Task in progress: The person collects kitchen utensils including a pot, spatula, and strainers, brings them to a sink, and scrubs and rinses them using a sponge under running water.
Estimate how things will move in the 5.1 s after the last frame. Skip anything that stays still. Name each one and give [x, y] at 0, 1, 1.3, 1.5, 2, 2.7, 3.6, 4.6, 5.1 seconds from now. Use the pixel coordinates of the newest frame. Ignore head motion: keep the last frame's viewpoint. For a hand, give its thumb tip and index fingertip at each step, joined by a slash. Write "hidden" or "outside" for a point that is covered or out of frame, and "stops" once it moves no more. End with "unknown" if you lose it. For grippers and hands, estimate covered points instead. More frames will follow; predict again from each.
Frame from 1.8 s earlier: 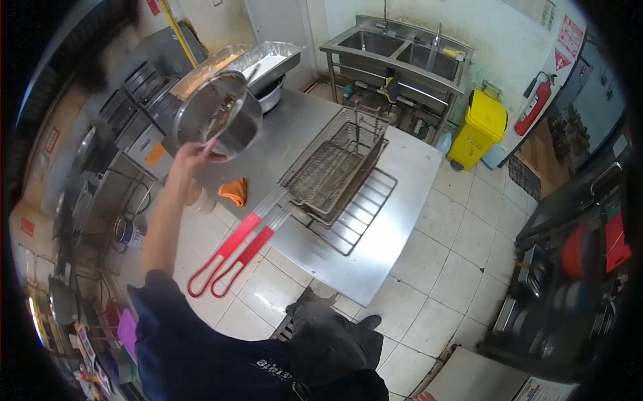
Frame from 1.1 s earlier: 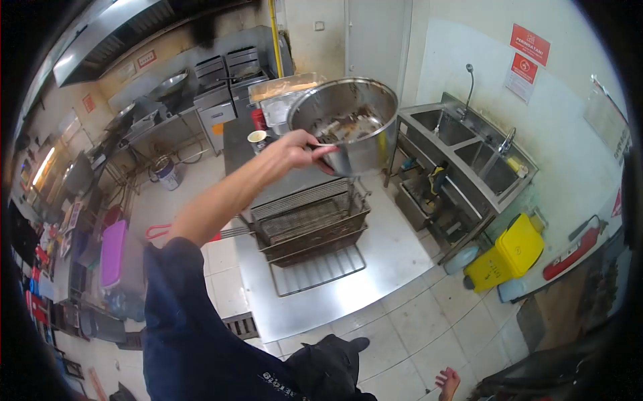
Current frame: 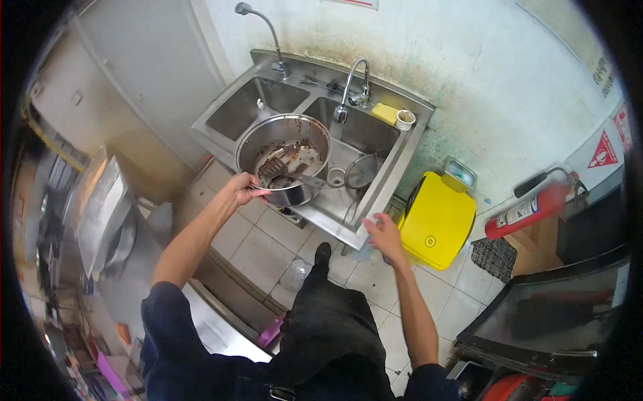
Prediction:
steel pot: [284, 158] [325, 157] [323, 161] [322, 157] [322, 156] [322, 156] hidden hidden hidden
small mesh strainer with wire handle: [361, 180] [358, 124] [353, 126] [346, 119] [309, 125] [299, 207] hidden hidden hidden
orange cloth: [123, 332] [123, 332] [123, 332] [123, 332] [123, 332] [123, 332] [123, 332] [123, 332] [109, 316]
left hand: [256, 183]/[263, 184] [309, 167]/[306, 164] [312, 176]/[310, 175] [312, 174]/[312, 177] [276, 156]/[276, 158] outside outside outside [127, 389]/[130, 390]
right hand: [368, 226]/[375, 219] [359, 186]/[359, 184] [360, 188]/[359, 193] [372, 191]/[371, 199] [365, 200]/[366, 206] [305, 280]/[303, 277] outside [102, 348]/[105, 344] [113, 313]/[114, 310]

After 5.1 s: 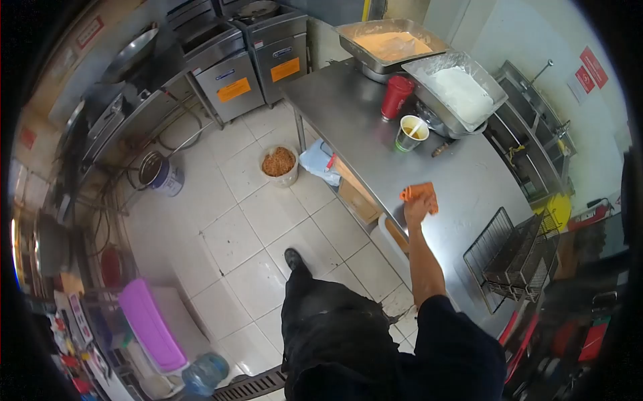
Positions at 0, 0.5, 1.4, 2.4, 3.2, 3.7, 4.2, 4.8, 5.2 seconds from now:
large mesh skimmer with thick steel handle: hidden [255, 12] [255, 12] outside [263, 125] [257, 323] outside outside [543, 373]
long steel spatula: hidden hidden [233, 2] outside [203, 100] [207, 322] outside outside [539, 397]
orange cloth: [421, 196] [396, 173] hidden hidden hidden [400, 170] stops
left hand: [253, 360]/[259, 361] [177, 174]/[169, 164] [181, 93]/[186, 97] [218, 14]/[216, 15] [153, 95]/[158, 94] [161, 215]/[166, 212] [284, 400]/[289, 398] outside outside
right hand: [410, 197]/[425, 191] [391, 170]/[402, 164] [239, 27]/[240, 26] [247, 8]/[252, 5] [168, 134]/[177, 140] [171, 298]/[183, 313] outside outside outside

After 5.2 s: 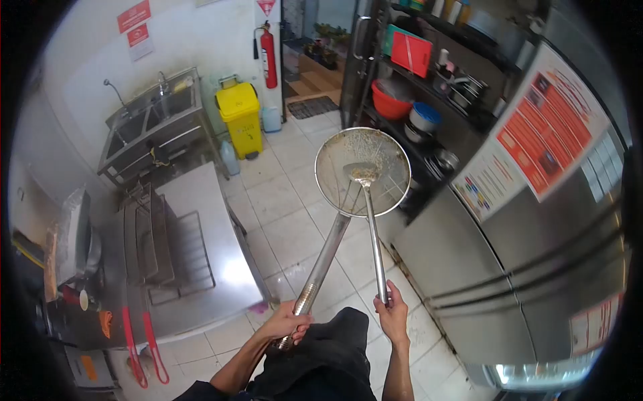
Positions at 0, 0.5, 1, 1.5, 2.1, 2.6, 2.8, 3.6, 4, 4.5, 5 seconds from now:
large mesh skimmer with thick steel handle: [356, 190] [252, 93] [169, 79] [166, 87] [167, 95] [170, 96] [171, 97] [170, 100] [167, 94] [159, 97] [157, 98]
long steel spatula: [373, 223] [268, 102] [215, 55] [186, 63] [169, 90] [171, 100] [172, 103] [170, 105] [168, 99] [160, 101] [161, 102]
yellow-green sponge: hidden hidden hidden hidden hidden hidden hidden hidden [178, 84] [159, 111] [165, 110]
left hand: [312, 323]/[307, 318] [266, 173]/[263, 175] [173, 109]/[172, 110] [167, 103]/[165, 104] [167, 100]/[171, 104] [171, 104]/[172, 106] [171, 103]/[173, 105] [171, 106]/[172, 107] [169, 101]/[169, 103] [163, 104]/[163, 108] [162, 104]/[162, 107]
right hand: [376, 302]/[387, 284] [292, 140]/[286, 142] [239, 77]/[234, 80] [200, 76]/[199, 78] [171, 97]/[170, 100] [220, 78]/[222, 78] [226, 83]/[229, 82] [228, 74]/[230, 75] [179, 84]/[177, 84] [161, 109]/[160, 109] [162, 109]/[166, 112]

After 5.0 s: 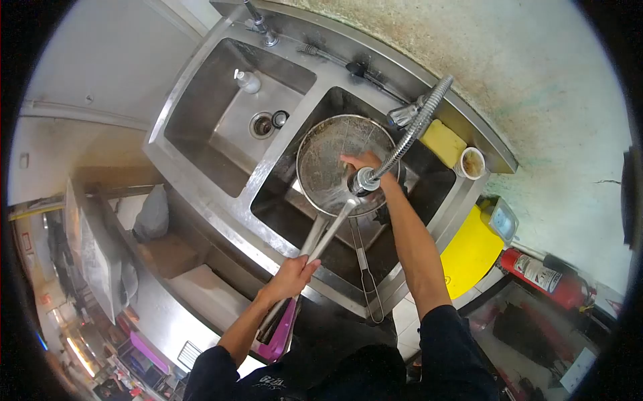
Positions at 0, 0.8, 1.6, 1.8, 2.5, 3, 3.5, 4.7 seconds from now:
long steel spatula: [328, 236] [319, 221] [331, 217] [327, 209] [328, 205] [341, 192] [344, 175] [289, 179]
yellow-green sponge: [354, 164] [321, 169] [350, 149] [330, 158] [328, 164] [345, 167] [341, 161] [382, 194]
left hand: [319, 261]/[307, 272] [318, 220]/[318, 240] [330, 225]/[327, 245] [329, 217]/[327, 237] [326, 210]/[325, 231] [334, 192]/[339, 216] [344, 145]/[351, 150] [235, 147]/[234, 164]
right hand: [347, 158]/[352, 162] [323, 171]/[326, 157] [347, 154]/[352, 137] [335, 161]/[335, 144] [332, 162]/[331, 155] [342, 168]/[342, 163] [332, 164]/[335, 158] [382, 187]/[385, 190]

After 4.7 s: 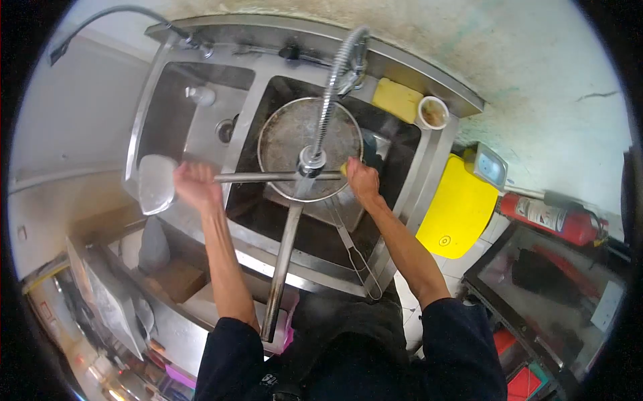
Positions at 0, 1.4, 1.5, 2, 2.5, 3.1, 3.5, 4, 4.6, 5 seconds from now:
long steel spatula: [241, 177] [231, 194] [227, 196] [355, 165] [385, 208] [382, 209] [340, 198] [237, 177] [205, 186] [192, 190]
yellow-green sponge: [347, 168] [489, 166] stops
left hand: [184, 163]/[188, 178] [183, 192]/[194, 209] [181, 193]/[192, 209] [272, 172]/[264, 166] [293, 159]/[286, 150] [298, 171]/[300, 166] [265, 174]/[272, 168] [170, 192]/[173, 186] [124, 209]/[123, 202] [120, 213]/[122, 204]
right hand: [343, 161]/[349, 163] [275, 177]/[284, 176] [294, 167]/[304, 167] [368, 179]/[392, 178] [390, 222]/[413, 225] [414, 238]/[417, 223] [379, 213]/[380, 198] [285, 169]/[296, 167] [253, 178]/[258, 173] [261, 174]/[266, 169]

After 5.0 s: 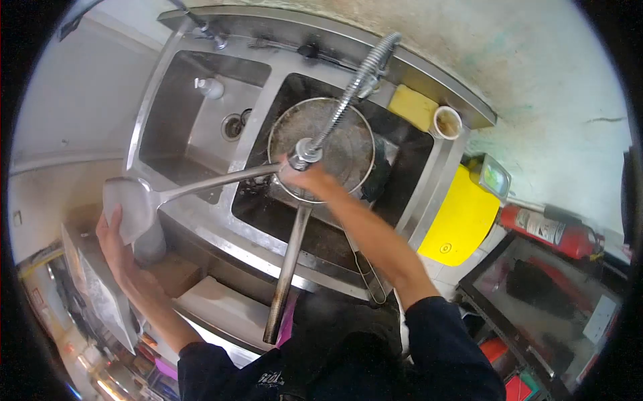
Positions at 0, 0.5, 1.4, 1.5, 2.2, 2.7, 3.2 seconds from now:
long steel spatula: [201, 184] [344, 183] [410, 235] [409, 250] [226, 278] [197, 217] [225, 204]
left hand: [123, 205]/[125, 195] [285, 170]/[262, 145] [317, 212]/[315, 209] [350, 253]/[353, 249] [173, 314]/[175, 308] [149, 271]/[149, 257] [169, 249]/[171, 237]
right hand: [273, 172]/[278, 167] [438, 204]/[444, 195] [465, 282]/[470, 286] [472, 291]/[475, 298] [321, 234]/[327, 229] [275, 172]/[281, 164] [306, 169]/[312, 159]

